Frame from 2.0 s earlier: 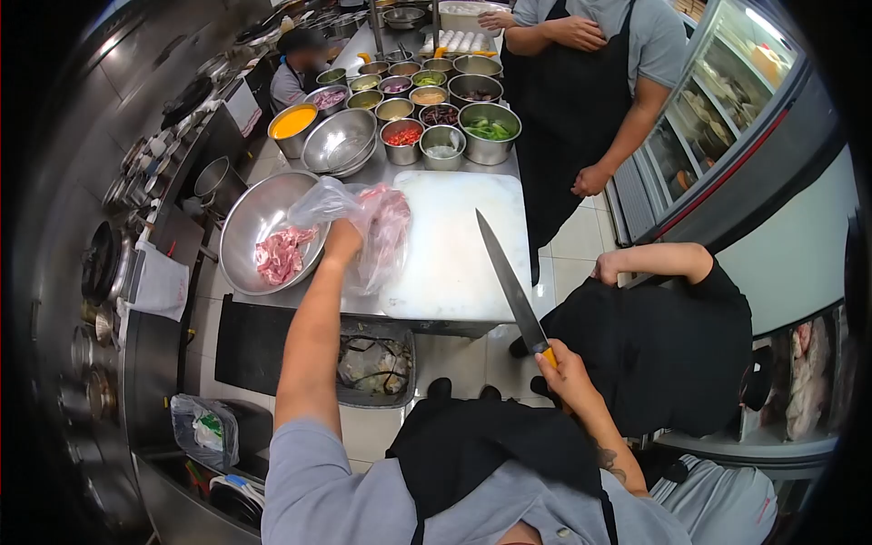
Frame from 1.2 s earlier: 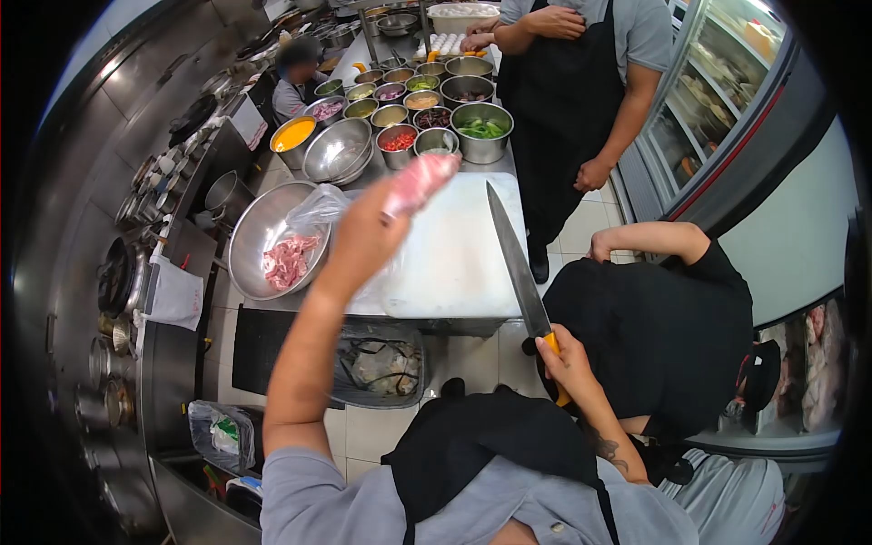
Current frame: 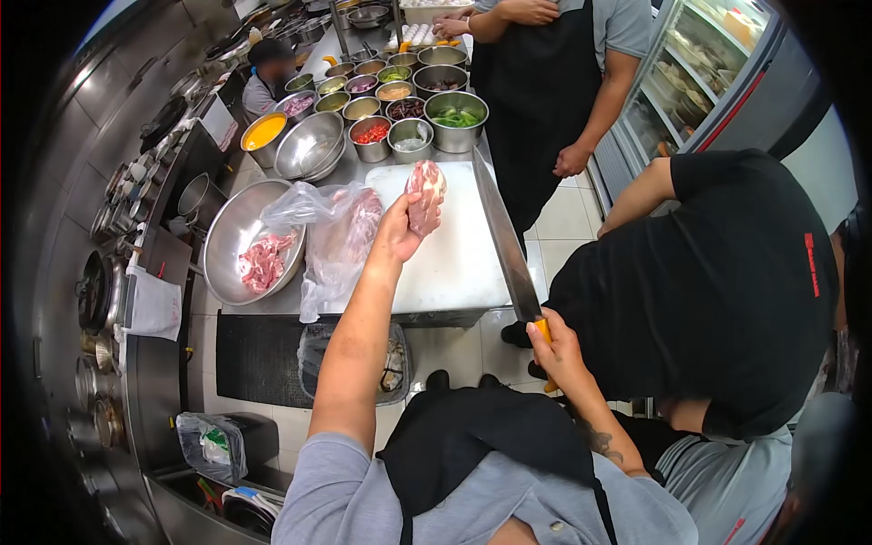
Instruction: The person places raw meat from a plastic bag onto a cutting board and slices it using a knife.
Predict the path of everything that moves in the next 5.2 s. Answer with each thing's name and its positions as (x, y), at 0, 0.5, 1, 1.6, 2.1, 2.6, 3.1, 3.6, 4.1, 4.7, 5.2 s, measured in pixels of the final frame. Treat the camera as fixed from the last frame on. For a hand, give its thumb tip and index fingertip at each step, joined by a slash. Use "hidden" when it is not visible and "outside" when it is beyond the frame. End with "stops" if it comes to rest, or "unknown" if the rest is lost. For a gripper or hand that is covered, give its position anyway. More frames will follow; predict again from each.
long knife with yellow handle: (515, 272) (500, 286) (525, 275) (491, 318) (454, 272) (451, 269) (444, 277) (451, 306) (460, 334) (441, 310) (438, 319)
long strip of raw meat: (425, 198) (428, 240) (436, 208) (444, 246) stops
left hand: (415, 194)/(429, 189) (426, 250)/(423, 255) (424, 202)/(436, 208) (426, 280)/(416, 262) (424, 284)/(420, 275) (427, 280)/(428, 272) (423, 282)/(422, 278) (421, 284)/(418, 281) (421, 279)/(419, 274) (411, 277)/(410, 274) (403, 272)/(401, 272)
right hand: (529, 329)/(533, 315) (520, 339)/(524, 328) (535, 332)/(537, 320) (507, 360)/(507, 357) (457, 293)/(464, 300) (453, 293)/(459, 299) (448, 300)/(455, 307) (455, 331)/(461, 335) (470, 364)/(475, 368) (444, 335)/(452, 339) (446, 346)/(457, 352)

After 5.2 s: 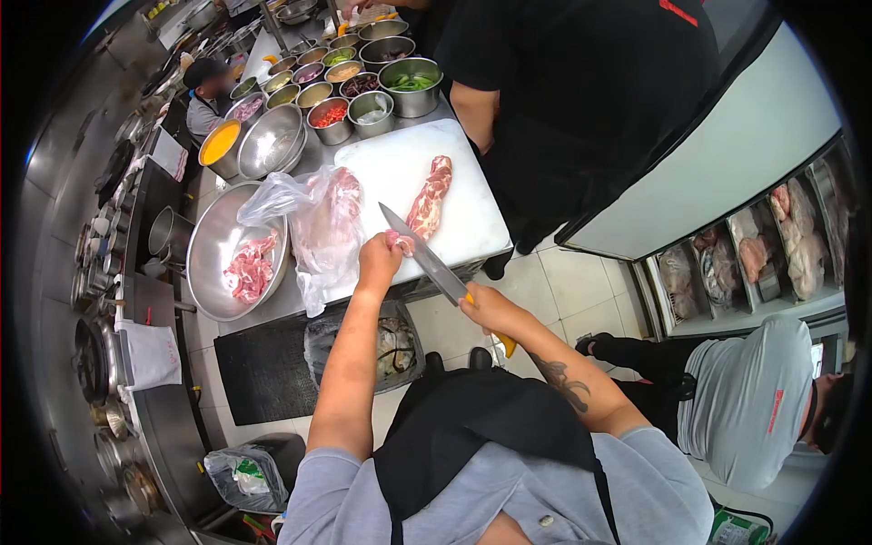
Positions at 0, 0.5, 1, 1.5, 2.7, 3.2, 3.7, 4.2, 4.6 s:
long knife with yellow handle: (443, 277) (475, 312) (473, 262) (432, 204) (467, 282) (435, 240) (457, 279) (468, 308) (475, 315)
slice of raw meat: (399, 243) (374, 256) (232, 262) hidden hidden hidden hidden hidden hidden
slice of raw meat: hidden hidden hidden hidden hidden hidden (410, 244) (396, 247) (377, 247)
left hand: (395, 240)/(393, 241) (371, 258)/(367, 263) (224, 254)/(210, 251) (407, 240)/(404, 233) (421, 222)/(412, 225) (413, 217)/(411, 226) (399, 235)/(397, 239) (379, 237)/(377, 239) (364, 245)/(364, 247)
right hand: (458, 301)/(470, 305) (507, 344)/(517, 340) (491, 292)/(499, 299) (435, 218)/(441, 225) (483, 312)/(490, 316) (439, 254)/(448, 262) (468, 302)/(475, 308) (487, 336)/(497, 339) (499, 341)/(512, 344)

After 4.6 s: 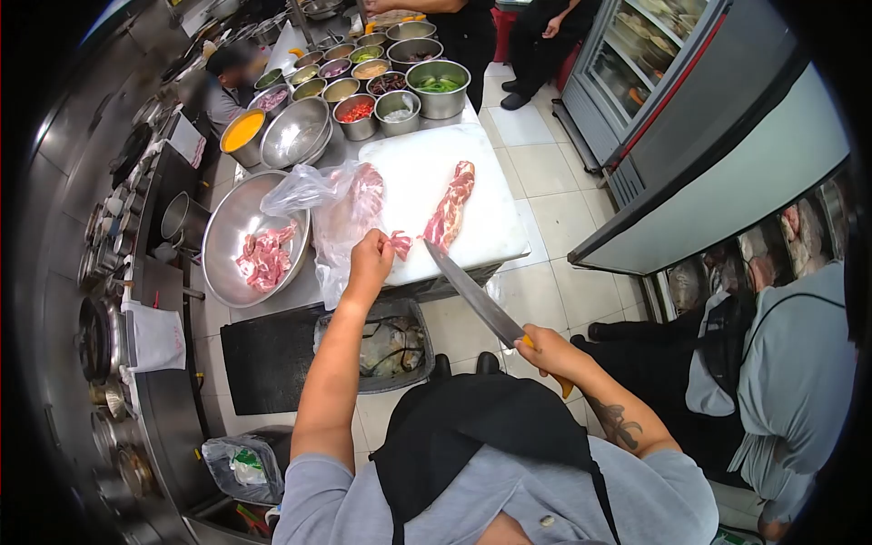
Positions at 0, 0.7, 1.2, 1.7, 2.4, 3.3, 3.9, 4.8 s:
long knife with yellow handle: (493, 316) (476, 306) (491, 247) (448, 193) (472, 242) (469, 239) (461, 234) (498, 302)
slice of raw meat: (399, 244) (366, 243) (256, 248) hidden hidden hidden hidden hidden
left hand: (387, 241)/(386, 243) (361, 236)/(363, 239) (247, 242)/(239, 235) (456, 236)/(442, 210) (466, 256)/(442, 224) (469, 251)/(443, 219) (465, 262)/(442, 230) (449, 241)/(437, 225)
right hand: (515, 343)/(527, 347) (499, 338)/(509, 339) (503, 285)/(510, 288) (455, 220)/(462, 222) (483, 275)/(491, 277) (478, 261)/(485, 263) (467, 262)/(478, 266) (513, 329)/(524, 329)

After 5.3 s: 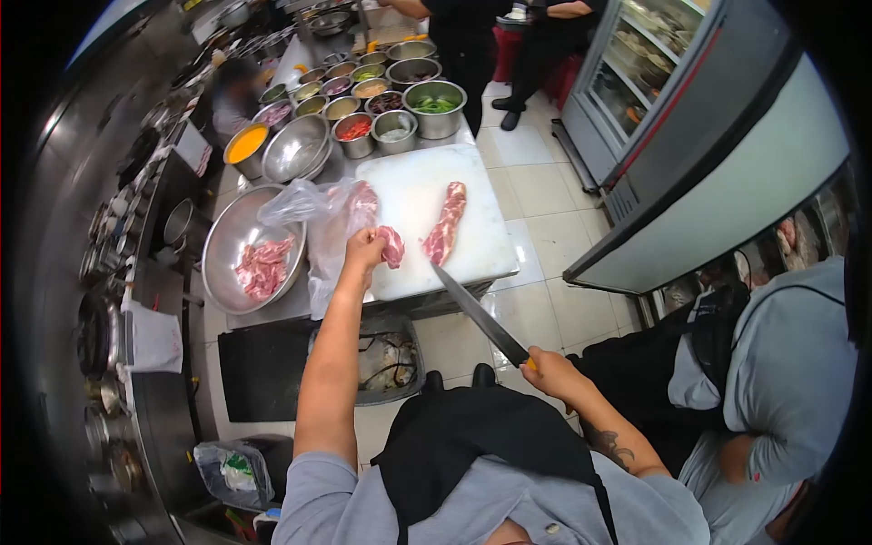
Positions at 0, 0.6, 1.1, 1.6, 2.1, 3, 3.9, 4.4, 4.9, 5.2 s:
long knife with yellow handle: (500, 335) (493, 281) (461, 217) (448, 215) (459, 232) (480, 286) (463, 259) (487, 303) (505, 320) (511, 331)
slice of raw meat: (390, 247) (262, 257) hidden hidden hidden hidden hidden hidden hidden hidden
slice of raw meat: hidden hidden hidden hidden hidden hidden (435, 239) (435, 239) (431, 254) (388, 248)
left hand: (384, 240)/(388, 236) (262, 248)/(243, 234) (436, 256)/(423, 229) (465, 265)/(444, 233) (466, 267)/(443, 235) (462, 263)/(441, 232) (461, 271)/(439, 240) (458, 266)/(439, 240) (417, 237)/(414, 237) (386, 240)/(392, 239)
right hand: (521, 367)/(532, 362) (513, 321)/(522, 322) (469, 242)/(478, 246) (457, 237)/(462, 240) (466, 255)/(473, 258) (491, 313)/(497, 314) (470, 286)/(478, 288) (501, 328)/(509, 330) (524, 347)/(535, 348) (532, 359)/(545, 360)

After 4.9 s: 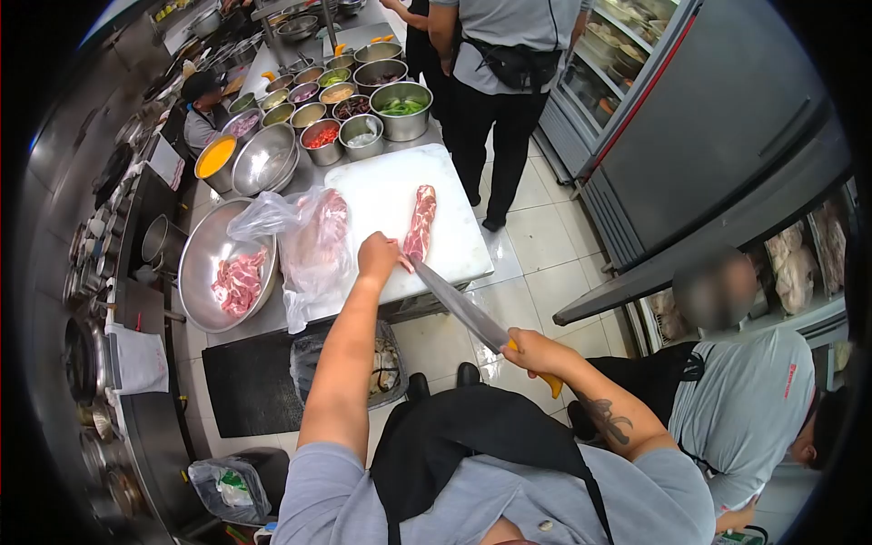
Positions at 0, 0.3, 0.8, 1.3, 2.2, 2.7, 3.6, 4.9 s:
long knife with yellow handle: (481, 323) (488, 333) (484, 282) (427, 201) (456, 266) (459, 269) (447, 267) (501, 322)
slice of raw meat: (403, 259) (359, 257) (225, 272) hidden hidden hidden hidden hidden
slice of raw meat: hidden hidden hidden hidden hidden hidden (411, 240) (364, 245)
left hand: (388, 242)/(386, 243) (357, 249)/(363, 247) (221, 258)/(204, 248) (442, 256)/(416, 229) (449, 257)/(418, 231) (447, 257)/(416, 229) (446, 266)/(417, 235) (353, 237)/(358, 234)
right hand: (502, 349)/(513, 349) (511, 360)/(525, 360) (499, 318)/(506, 316) (436, 227)/(444, 229) (469, 295)/(477, 297) (472, 293)/(483, 297) (462, 295)/(472, 297) (528, 348)/(536, 341)

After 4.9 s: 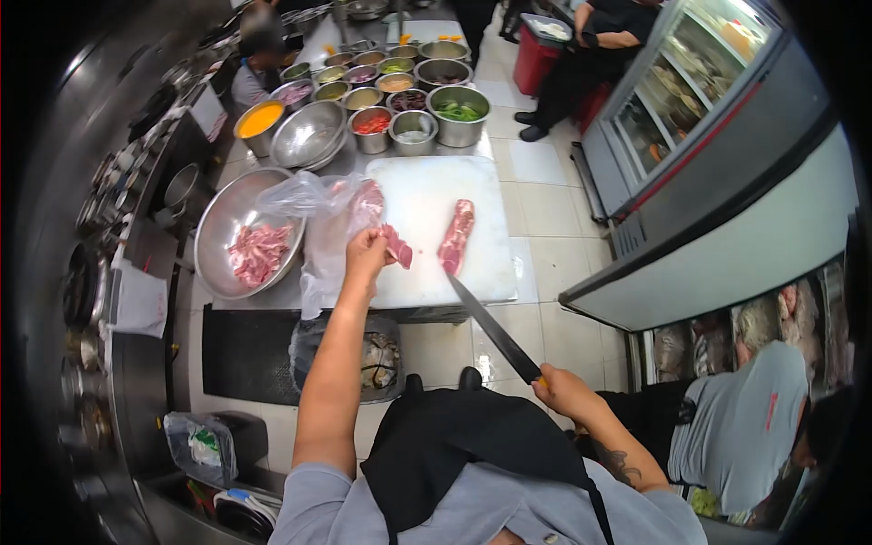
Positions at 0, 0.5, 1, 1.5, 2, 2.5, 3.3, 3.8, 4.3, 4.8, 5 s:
long knife with yellow handle: (514, 353) (522, 326) (537, 322) (550, 307) (525, 306) (557, 300) (526, 300) (535, 294) (463, 247) (461, 260) (462, 273)
long strip of raw meat: (456, 237) (456, 237) (458, 230) (457, 219) (459, 242) (491, 212) (456, 263) stops
slice of raw meat: (395, 247) (267, 242) hidden hidden hidden hidden hidden hidden hidden hidden hidden
left hand: (385, 235)/(391, 234) (261, 237)/(251, 227) (463, 245)/(449, 230) (453, 249)/(460, 229) (454, 267)/(440, 256) (485, 213)/(484, 203) (453, 278)/(469, 257) (480, 290)/(469, 251) (445, 287)/(436, 255) stops
right hand: (534, 385)/(543, 379) (538, 363)/(543, 366) (548, 363)/(551, 366) (556, 346)/(556, 344) (537, 347)/(536, 343) (556, 344)/(557, 345) (535, 344)/(538, 343) (539, 339)/(540, 336) (463, 273)/(465, 270) (460, 285)/(467, 279) (465, 304)/(471, 304)

